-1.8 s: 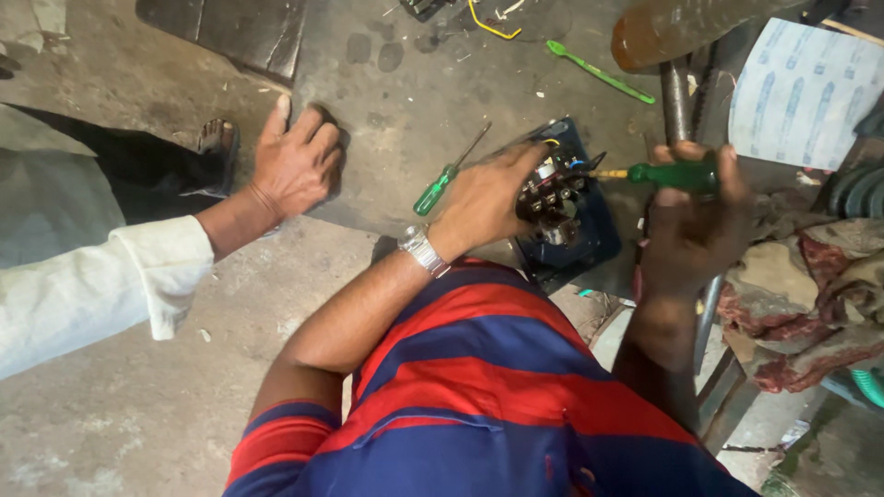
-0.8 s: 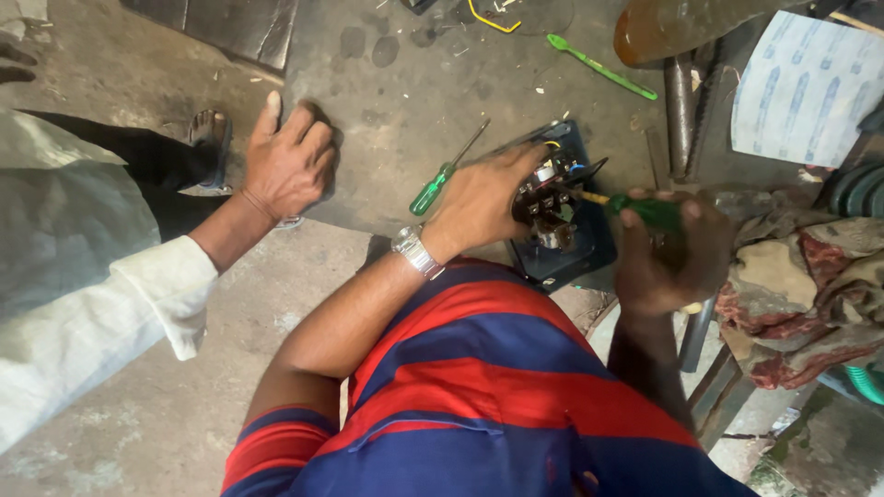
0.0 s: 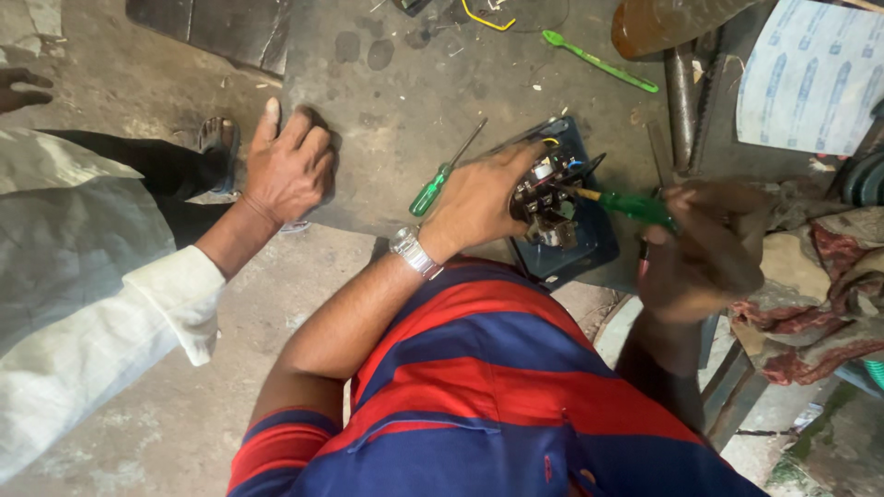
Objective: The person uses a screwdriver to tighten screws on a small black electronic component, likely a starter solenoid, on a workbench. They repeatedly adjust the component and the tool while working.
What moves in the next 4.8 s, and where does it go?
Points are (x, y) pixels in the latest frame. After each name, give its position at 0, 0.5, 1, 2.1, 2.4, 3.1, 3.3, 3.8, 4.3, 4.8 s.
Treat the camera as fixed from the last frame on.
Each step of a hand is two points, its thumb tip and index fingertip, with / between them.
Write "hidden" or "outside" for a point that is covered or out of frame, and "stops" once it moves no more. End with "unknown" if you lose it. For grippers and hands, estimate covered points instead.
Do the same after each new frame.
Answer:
large green-handled screwdriver with yellow shaft: (624, 204) (619, 211) (612, 203) (619, 197) (608, 205) (607, 204) (610, 205) (599, 210) (606, 195) (676, 183)
right hand: (637, 217)/(668, 204) (635, 225)/(661, 221) (647, 226)/(651, 201) (629, 203)/(678, 183) (618, 212)/(651, 197) (620, 217)/(653, 201) (622, 212)/(655, 195) (642, 218)/(652, 212) (628, 203)/(647, 177) (692, 191)/(767, 172)

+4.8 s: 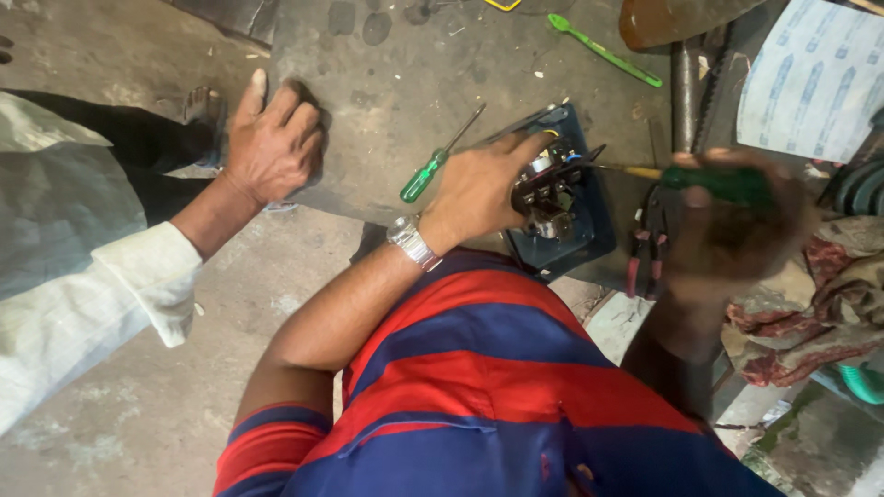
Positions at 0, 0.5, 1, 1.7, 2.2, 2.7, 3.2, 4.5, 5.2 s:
large green-handled screwdriver with yellow shaft: (680, 177) (648, 169) (648, 173) (651, 180) (643, 172) (639, 168) (633, 175) (629, 172) (623, 180)
right hand: (695, 186)/(776, 170) (662, 171)/(716, 153) (663, 180)/(708, 169) (663, 189)/(724, 174) (683, 180)/(691, 163) (686, 174)/(687, 146) (646, 173)/(666, 147) (655, 186)/(650, 159) (636, 194)/(629, 184)

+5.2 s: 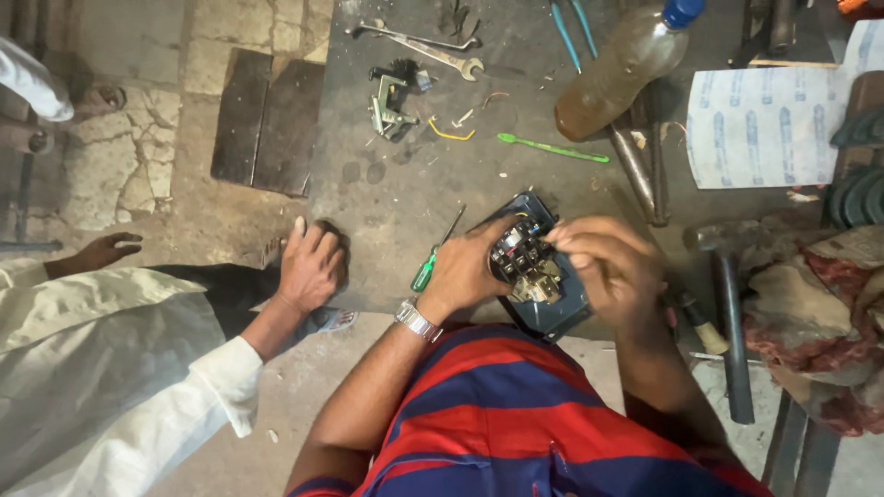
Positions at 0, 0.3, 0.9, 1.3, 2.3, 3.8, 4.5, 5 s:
large green-handled screwdriver with yellow shaft: (559, 240) (573, 235) (563, 231) (586, 237) (575, 233) (575, 232) (577, 237) (582, 231)
left hand: (507, 291)/(513, 215) (510, 289)/(515, 214) (511, 290)/(514, 214) (511, 293)/(515, 216) (514, 290)/(519, 216) (515, 292)/(518, 216) (514, 290)/(504, 229) (516, 283)/(475, 241)
right hand: (574, 249)/(566, 242) (574, 250)/(584, 254) (609, 194)/(590, 229) (585, 250)/(592, 258) (623, 207)/(613, 226) (602, 211)/(584, 240) (598, 232)/(578, 230) (607, 199)/(588, 220)

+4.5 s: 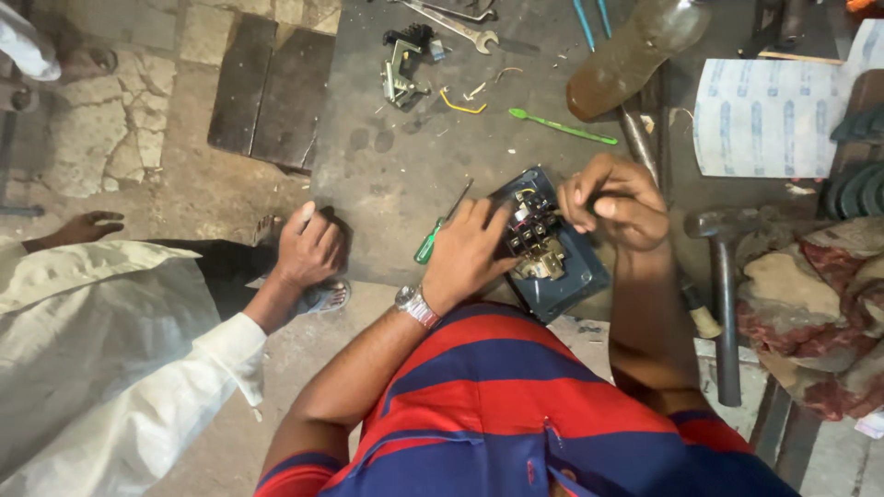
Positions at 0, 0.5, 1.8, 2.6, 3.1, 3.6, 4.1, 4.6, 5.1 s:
large green-handled screwdriver with yellow shaft: (586, 206) (590, 202) (560, 256) (552, 244) (544, 243) (524, 241) (525, 232) (528, 227) (549, 235)
left hand: (515, 265)/(510, 203) (517, 259)/(479, 216) (512, 267)/(485, 216) (515, 269)/(487, 214) (512, 269)/(486, 226) (513, 267)/(487, 217) (509, 264)/(484, 215) (510, 263)/(485, 210) (510, 268)/(484, 219)
right hand: (607, 201)/(587, 200) (618, 170)/(596, 192) (657, 264)/(618, 276) (603, 236)/(574, 239) (587, 239)/(562, 237) (529, 248)/(525, 226) (526, 241)/(519, 218) (520, 250)/(505, 224) (547, 241)/(561, 217)

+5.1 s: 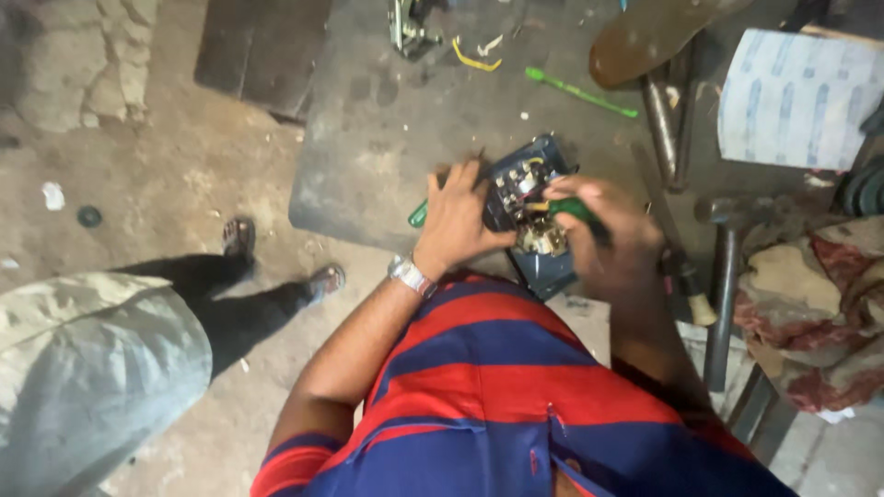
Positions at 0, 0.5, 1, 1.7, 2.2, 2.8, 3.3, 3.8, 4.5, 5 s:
large green-handled screwdriver with yellow shaft: (561, 207) (560, 206) (565, 204) (557, 210) (547, 210) (539, 211) (537, 221) (530, 226) (535, 221) (538, 219)
right hand: (557, 213)/(578, 189) (572, 214)/(593, 184) (577, 209)/(604, 184) (562, 213)/(583, 191) (570, 220)/(576, 191) (566, 221)/(560, 199) (570, 237)/(553, 224) (560, 247)/(545, 236) (548, 227)/(549, 243) (562, 165)/(557, 184)

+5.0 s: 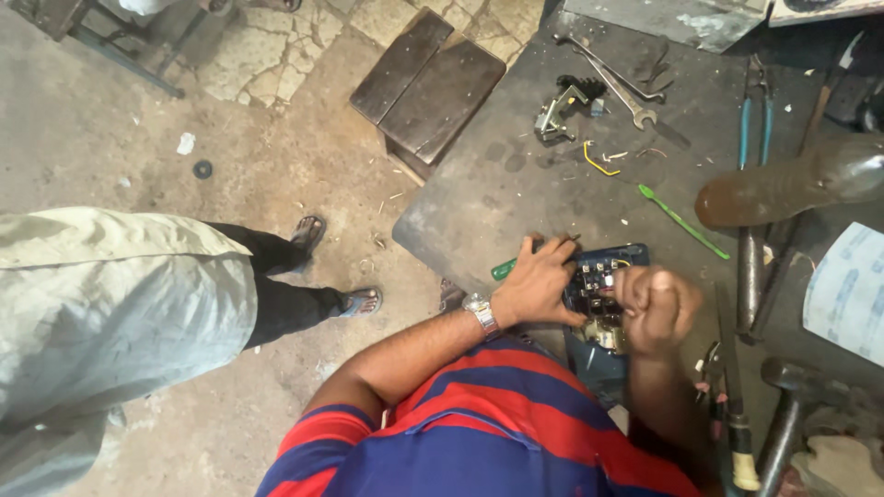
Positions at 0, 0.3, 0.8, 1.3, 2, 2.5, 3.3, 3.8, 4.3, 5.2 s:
large green-handled screwdriver with yellow shaft: (624, 319) (626, 318) (631, 320) (636, 321) (613, 327) hidden hidden (677, 327) (679, 322) (670, 316)
black electrical starter in dark blue metal base: (604, 306) (604, 304) (599, 308) (607, 312) (607, 315) (602, 311) (624, 275) (624, 275) (614, 312) (616, 312)
left hand: (580, 323)/(569, 266) (580, 320)/(568, 270) (577, 324)/(570, 269) (576, 326)/(573, 268) (581, 326)/(574, 270) (574, 328)/(575, 270) (690, 331)/(698, 308) (669, 346)/(692, 295) (578, 318)/(580, 273) (577, 317)/(576, 276)
right hand: (657, 281)/(646, 296) (648, 301)/(632, 312) (633, 289)/(628, 313) (628, 344)/(621, 344) (597, 318)/(599, 326) (629, 295)/(629, 315) (642, 302)/(634, 318) (661, 304)/(648, 309) (755, 326)/(729, 333) (741, 323)/(722, 315)

